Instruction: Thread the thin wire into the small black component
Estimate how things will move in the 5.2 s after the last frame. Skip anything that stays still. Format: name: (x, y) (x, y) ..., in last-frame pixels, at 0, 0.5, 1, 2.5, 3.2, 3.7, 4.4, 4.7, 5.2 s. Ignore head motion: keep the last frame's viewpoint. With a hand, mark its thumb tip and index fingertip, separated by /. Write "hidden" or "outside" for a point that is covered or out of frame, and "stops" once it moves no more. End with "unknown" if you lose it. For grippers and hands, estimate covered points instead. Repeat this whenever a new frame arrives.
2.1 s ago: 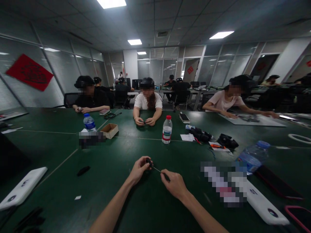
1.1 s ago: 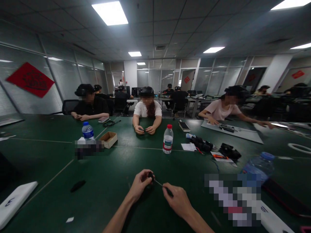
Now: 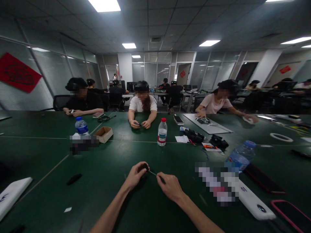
right hand: (158, 176)/(156, 178) (159, 176)/(156, 178) (157, 175)/(155, 178) (158, 175)/(156, 177) (158, 175)/(156, 177) (158, 175)/(156, 177) (158, 175)/(156, 177) (158, 176)/(156, 178) (161, 170)/(158, 173)

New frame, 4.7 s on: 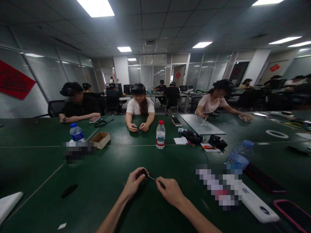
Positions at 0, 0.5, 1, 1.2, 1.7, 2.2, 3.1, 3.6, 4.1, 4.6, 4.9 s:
right hand: (157, 182)/(156, 184) (160, 175)/(158, 179) (158, 180)/(156, 183) stops

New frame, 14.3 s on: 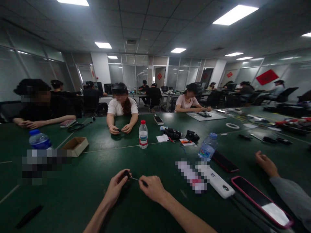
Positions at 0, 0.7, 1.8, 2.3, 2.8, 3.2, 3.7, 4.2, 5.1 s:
left hand: (128, 176)/(129, 169) (130, 176)/(132, 172) (129, 176)/(130, 171) (129, 175)/(131, 170) (124, 171)/(126, 169) (126, 172)/(128, 170) stops

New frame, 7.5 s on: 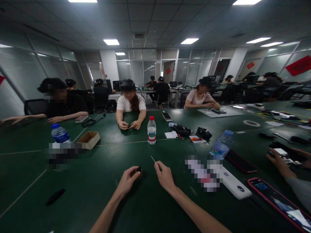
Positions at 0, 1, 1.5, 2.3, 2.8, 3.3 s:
thin metal tool with black handle: (156, 164) (147, 176) (156, 166) (150, 175) (149, 175) (155, 164)
right hand: (155, 165)/(152, 169) (148, 176)/(147, 180) (156, 166)/(155, 171) (149, 176)/(149, 179) (149, 176)/(149, 179) (154, 162)/(154, 169)

